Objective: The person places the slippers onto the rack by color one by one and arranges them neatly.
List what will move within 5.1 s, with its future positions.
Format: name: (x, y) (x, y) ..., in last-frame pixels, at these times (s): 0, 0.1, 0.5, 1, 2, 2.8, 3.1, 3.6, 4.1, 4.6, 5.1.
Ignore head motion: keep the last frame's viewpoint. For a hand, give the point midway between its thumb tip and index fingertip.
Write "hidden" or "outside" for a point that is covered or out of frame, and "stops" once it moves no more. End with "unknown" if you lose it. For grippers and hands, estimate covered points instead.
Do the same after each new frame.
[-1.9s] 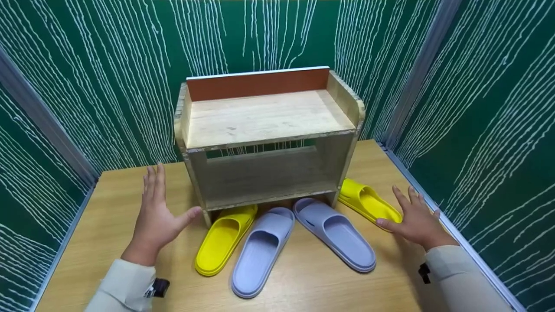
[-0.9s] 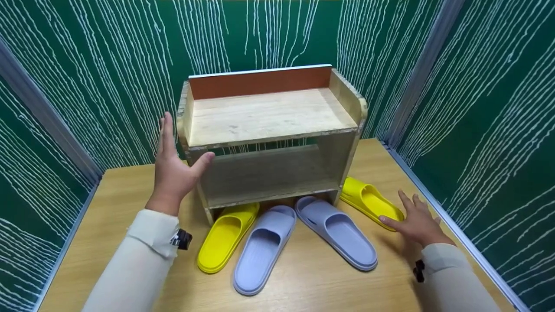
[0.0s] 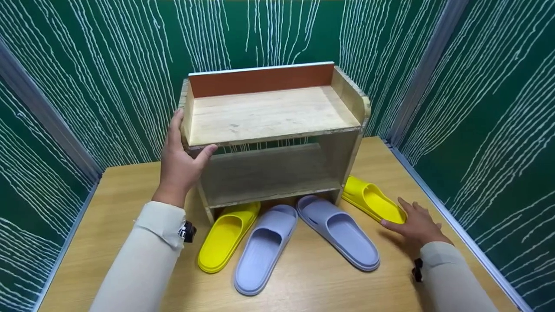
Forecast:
yellow slipper: (374, 200) (374, 200) (374, 200) (373, 199) (377, 197) (390, 190) (394, 191) (399, 191) (402, 189) (403, 194) (392, 195)

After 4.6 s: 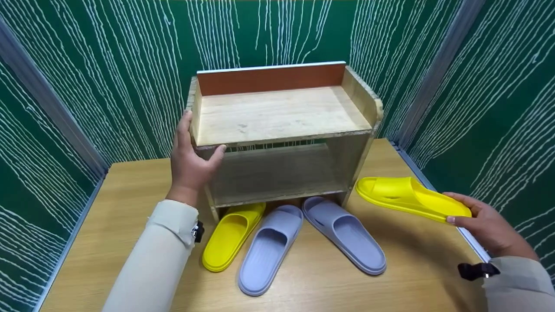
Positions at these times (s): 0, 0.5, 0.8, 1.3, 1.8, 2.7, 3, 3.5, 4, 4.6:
yellow slipper: (413, 198) (401, 198) (390, 197) (376, 189) (369, 182) (359, 161) (364, 149) (362, 140) (356, 134) (354, 127)
right hand: (450, 204) (441, 203) (431, 200) (418, 192) (414, 186) (409, 173) (410, 165) (405, 157) (391, 151) (385, 144)

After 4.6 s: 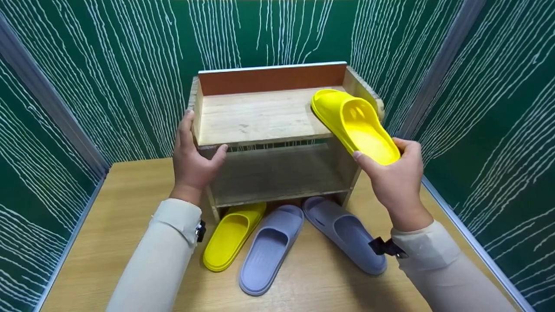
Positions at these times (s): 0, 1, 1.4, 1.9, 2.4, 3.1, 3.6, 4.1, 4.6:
yellow slipper: (355, 127) (347, 116) (345, 113) stops
left hand: (221, 127) (221, 127) (222, 127) (221, 127) (221, 127) (222, 125) (222, 125) (222, 125) (215, 150)
right hand: (385, 144) (371, 129) (369, 125) (367, 123) (368, 124) (388, 113) (399, 105) (411, 97) (405, 94)

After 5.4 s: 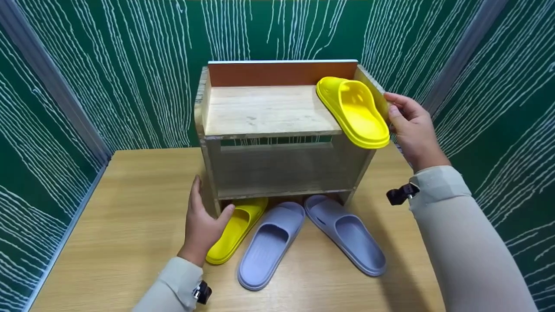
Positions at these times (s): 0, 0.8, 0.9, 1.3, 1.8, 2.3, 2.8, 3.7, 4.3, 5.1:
yellow slipper: (237, 229) (237, 229) (237, 229) (237, 229) (237, 227) (235, 226) (231, 226) (234, 228) (248, 224) (264, 202)
left hand: (227, 189) (231, 221) (231, 225) (233, 238) (233, 243) (229, 241) (224, 239) (218, 242) (229, 238) (237, 217)

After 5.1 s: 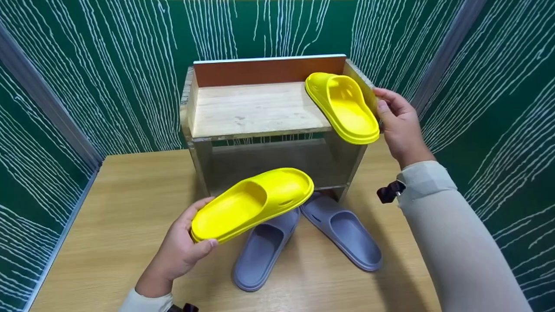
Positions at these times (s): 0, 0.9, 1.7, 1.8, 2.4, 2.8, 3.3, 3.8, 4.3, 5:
yellow slipper: (252, 204) (266, 162) (274, 141) (275, 139) (280, 130) (287, 128) (294, 128) (295, 121) (294, 112) (294, 110)
left hand: (229, 219) (245, 185) (269, 161) (270, 159) (283, 149) (291, 147) (297, 150) (302, 144) (305, 133) (305, 130)

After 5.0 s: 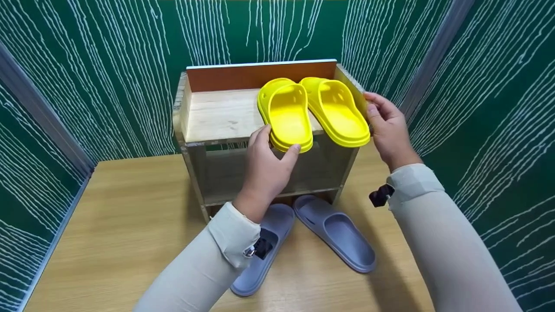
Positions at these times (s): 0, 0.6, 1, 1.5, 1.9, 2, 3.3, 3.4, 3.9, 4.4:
left hand: (298, 134) (273, 134) (235, 125) (195, 123) (193, 124) (194, 123) (207, 124) stops
right hand: (377, 97) (378, 97) (385, 103) (403, 127) (428, 144) (430, 150) (400, 201) (396, 205) (387, 217) (380, 226)

